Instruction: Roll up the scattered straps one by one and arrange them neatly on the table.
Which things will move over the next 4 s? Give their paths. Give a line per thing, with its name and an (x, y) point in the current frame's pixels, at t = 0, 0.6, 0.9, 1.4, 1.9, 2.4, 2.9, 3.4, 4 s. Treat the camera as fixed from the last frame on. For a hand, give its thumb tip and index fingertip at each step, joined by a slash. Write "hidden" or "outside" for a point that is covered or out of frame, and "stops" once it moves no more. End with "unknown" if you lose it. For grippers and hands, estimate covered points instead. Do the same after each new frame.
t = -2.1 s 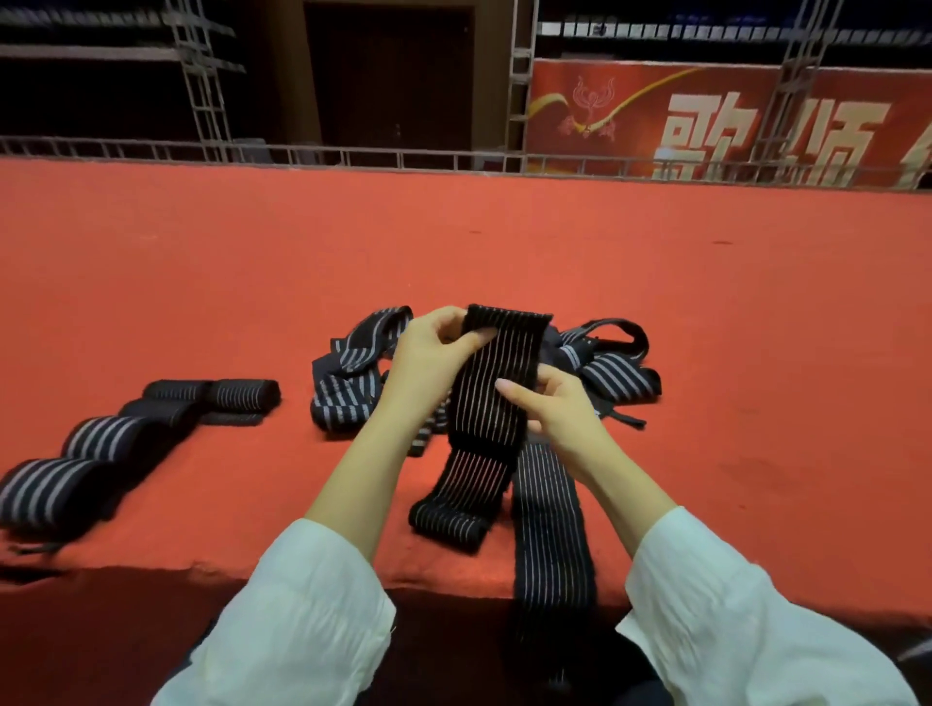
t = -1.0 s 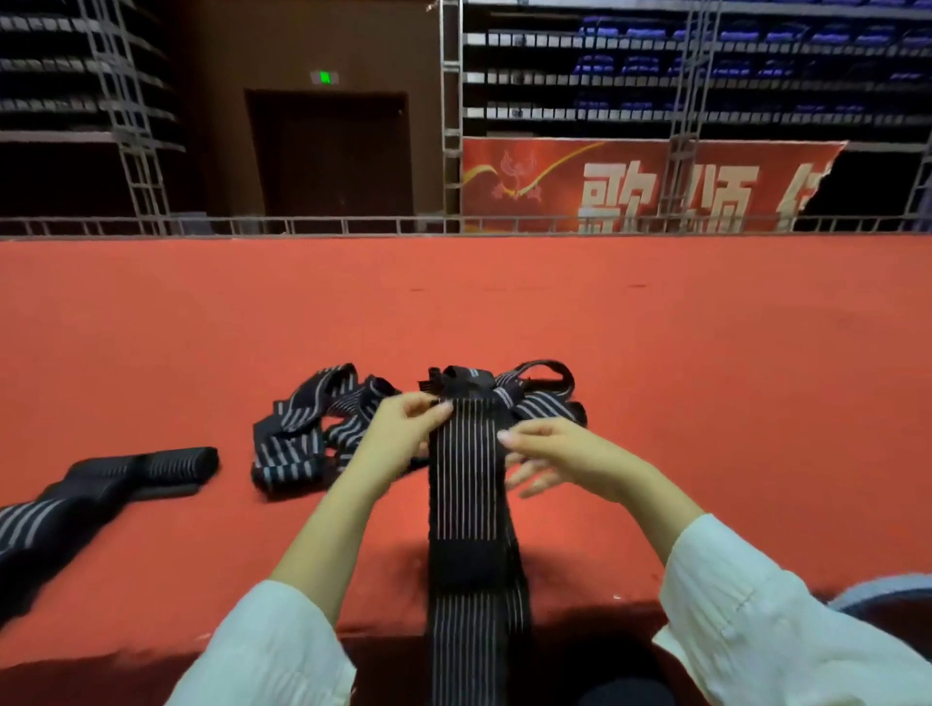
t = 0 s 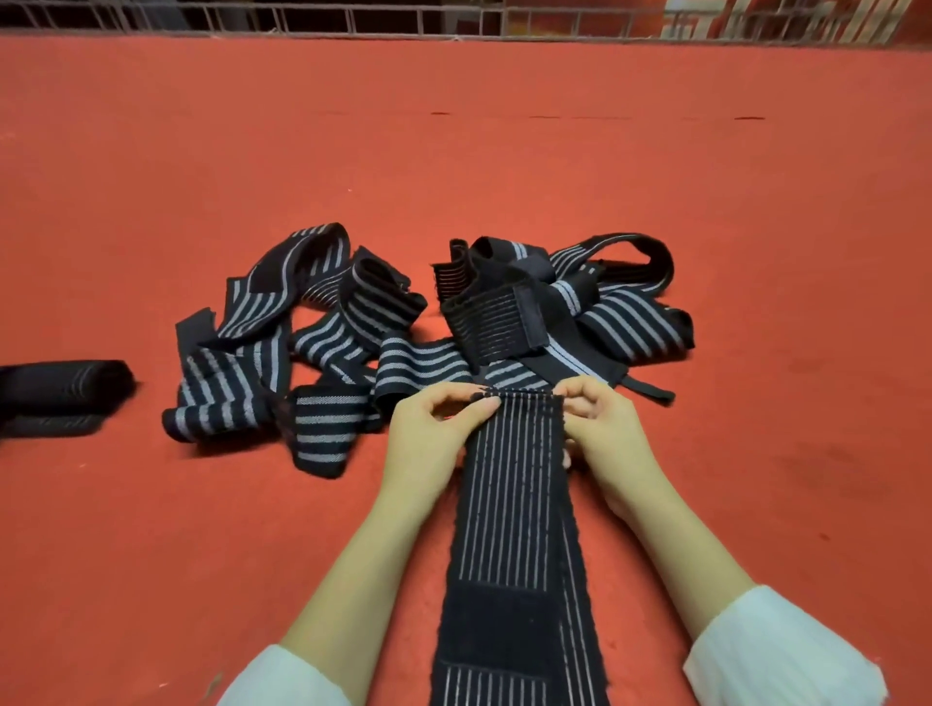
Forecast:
black pinstriped strap with velcro patch: (505, 553) (503, 553) (506, 552) (508, 546) (513, 540) (512, 540) (504, 543) (500, 532) (503, 440)
black pinstriped strap: (581, 611) (579, 593) (579, 592) (579, 585) (582, 572) (581, 572) (577, 579) (574, 571) (583, 541)
left hand: (494, 402)/(490, 400) (485, 392)/(480, 396) (487, 395)/(467, 368) (487, 380)/(508, 382) (499, 393)/(510, 378) (496, 402)/(513, 382) (498, 408)/(500, 392) (498, 406)/(501, 380) (503, 262)/(504, 248)
right hand: (549, 423)/(552, 403) (539, 383)/(518, 391) (531, 400)/(518, 395) (537, 388)/(519, 397) (523, 398)/(517, 382) (537, 389)/(523, 391) (524, 391)/(512, 398) (516, 402)/(512, 383) (504, 329)/(546, 253)

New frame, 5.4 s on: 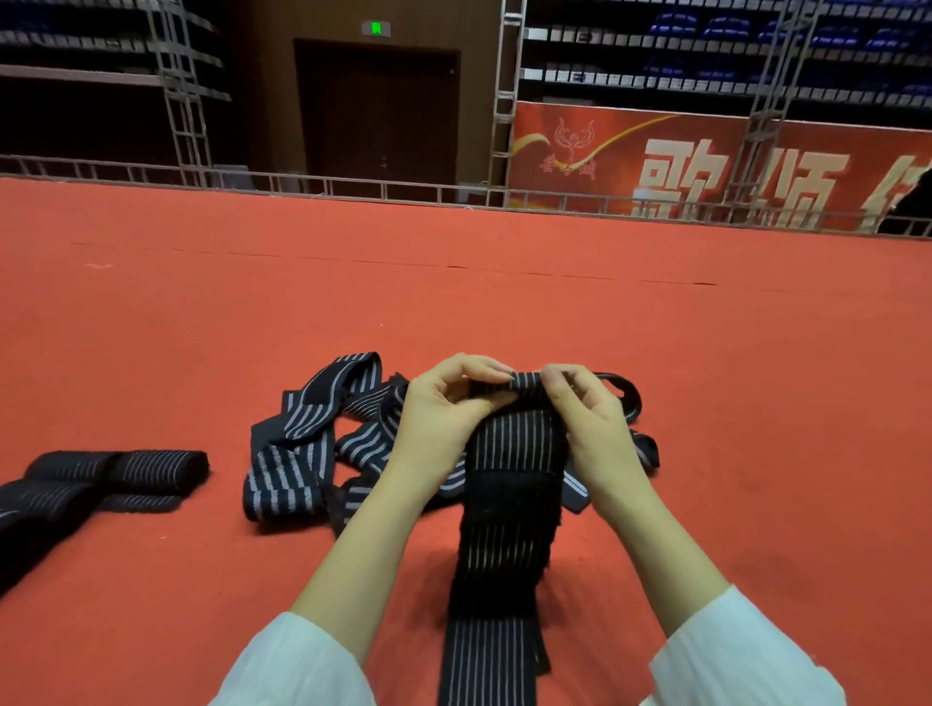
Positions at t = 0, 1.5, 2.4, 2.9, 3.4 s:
black pinstriped strap with velcro patch: (510, 509) (493, 549) (495, 536) (496, 521) (497, 516)
black pinstriped strap: (540, 640) (538, 634) (541, 596) (538, 571) (543, 569)
left hand: (510, 401)/(504, 392) (491, 465)/(493, 450) (493, 461)/(499, 444) (490, 444)/(498, 448) (469, 449)/(482, 465)
right hand: (543, 368)/(530, 378) (512, 447)/(496, 455) (522, 447)/(509, 449) (510, 461)/(513, 442) (511, 456)/(509, 446)

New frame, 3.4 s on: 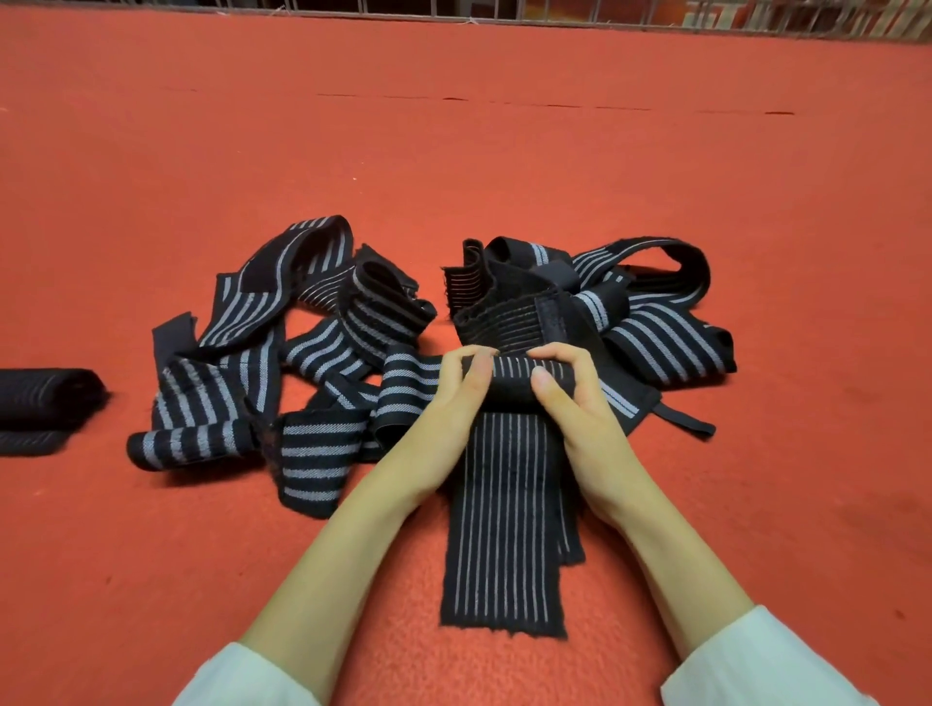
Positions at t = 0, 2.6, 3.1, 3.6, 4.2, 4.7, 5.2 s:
black pinstriped strap with velcro patch: (507, 451) (521, 386) (527, 381) (460, 421) outside (1, 482) outside
left hand: (468, 354)/(486, 378) (502, 388)/(507, 351) (500, 389)/(506, 351) (451, 457)/(460, 371) outside outside outside

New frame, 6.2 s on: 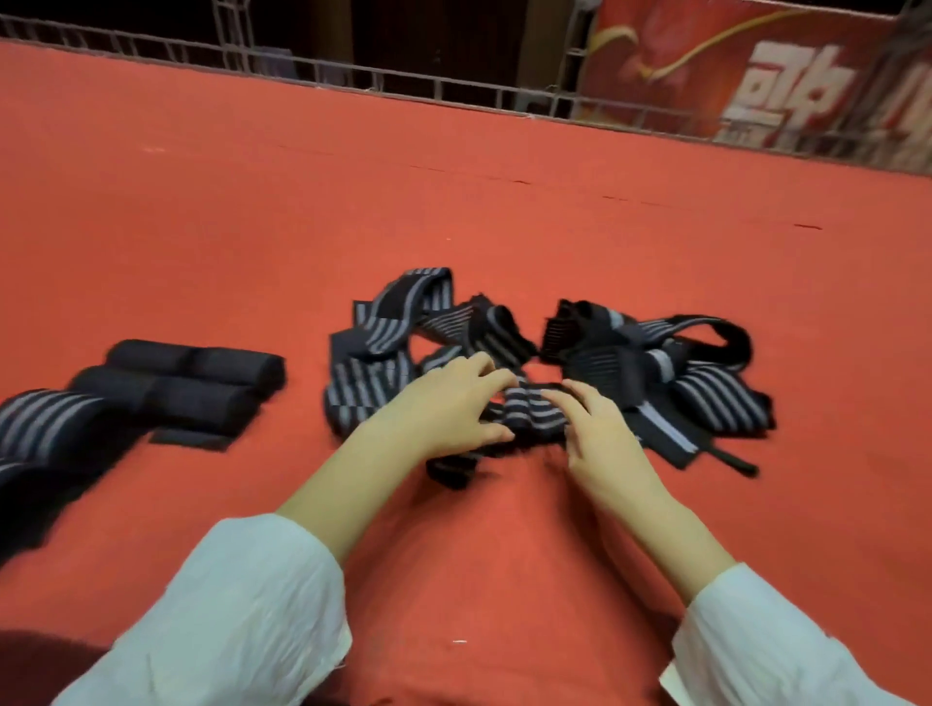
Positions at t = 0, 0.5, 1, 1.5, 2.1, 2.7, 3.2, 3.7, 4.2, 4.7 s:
black pinstriped strap: (454, 322) (454, 322) (481, 321) (490, 355) (479, 333) (429, 323) (455, 332) (493, 338) (437, 335) (449, 342)
black strap with wide gray stripes: (502, 357) (502, 357) (511, 405) (501, 434) (516, 424) (512, 407) (510, 428) stops
left hand: (515, 428)/(518, 373) (531, 422)/(525, 398) (495, 349)/(482, 337) (506, 366)/(499, 358) (491, 353)/(482, 354) (417, 327)/(416, 346) (429, 325)/(435, 327) (499, 371)/(480, 327) (435, 318)/(448, 322) (458, 328)/(468, 331)
right hand: (578, 440)/(544, 390) (511, 355)/(516, 321) (528, 403)/(495, 385) (490, 415)/(491, 444) (508, 382)/(502, 386) (538, 366)/(539, 382) (474, 349)/(473, 332) (496, 326)/(499, 336) (453, 388)/(461, 340) (469, 353)/(458, 298)

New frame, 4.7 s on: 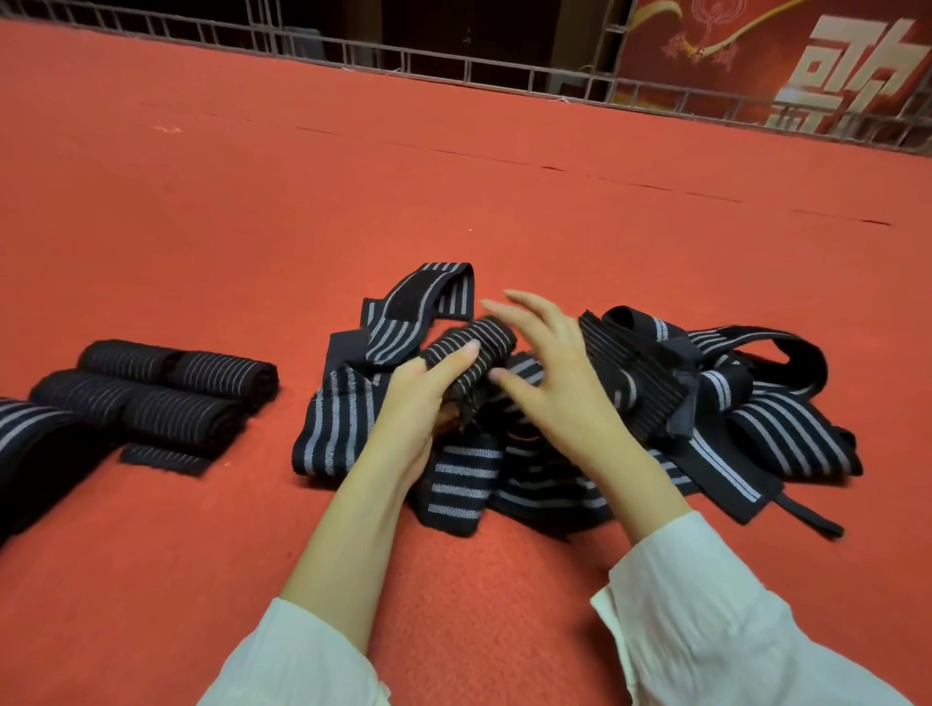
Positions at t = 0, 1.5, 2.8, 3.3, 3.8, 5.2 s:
black pinstriped strap: (469, 354) (482, 215) outside (629, 687) (624, 666) (621, 597)
left hand: (478, 343)/(491, 346) (443, 12)/(455, 42) unknown
right hand: (491, 372)/(480, 306) (468, 366)/(468, 348) unknown

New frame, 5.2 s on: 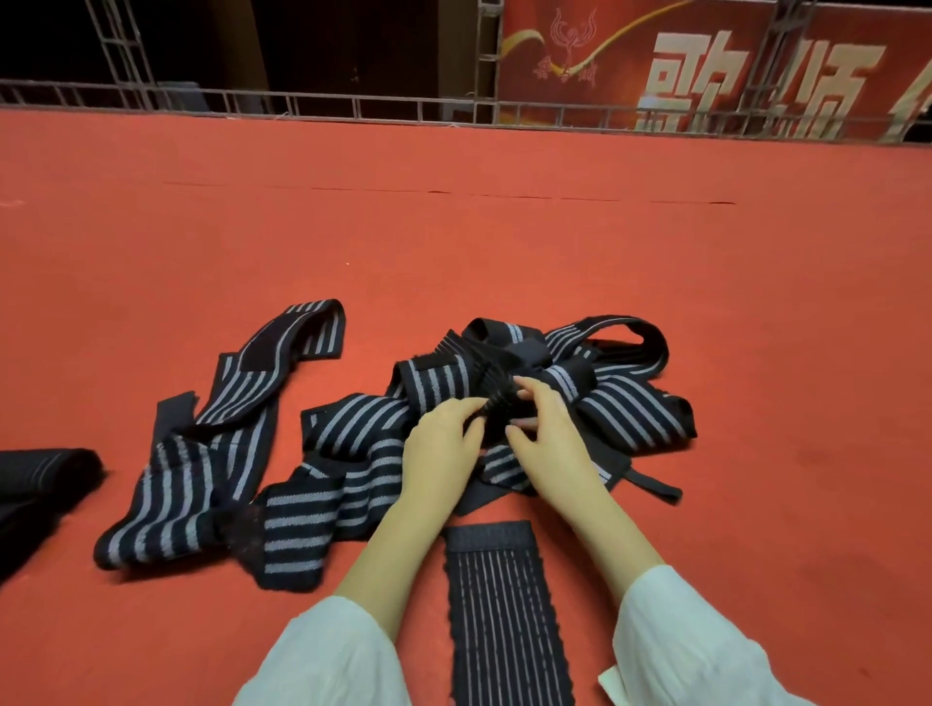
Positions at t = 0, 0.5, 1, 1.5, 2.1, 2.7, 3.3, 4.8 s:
black pinstriped strap: (498, 390) (489, 391) (466, 389) (488, 387) (443, 352) (496, 322) (503, 360) (512, 685)
left hand: (477, 411)/(488, 394) (444, 364)/(466, 360) (466, 392)/(467, 362) (483, 420)/(483, 403) (440, 327)/(426, 293) (539, 339)/(543, 253) (496, 51)/(489, 199) (456, 548)/(448, 564)
right hand: (511, 424)/(509, 375) (472, 444)/(482, 419) (479, 405)/(478, 377) (507, 387)/(505, 400) (451, 392)/(451, 385) (450, 389)/(448, 278) (565, 258)/(555, 250) (524, 622)/(526, 646)

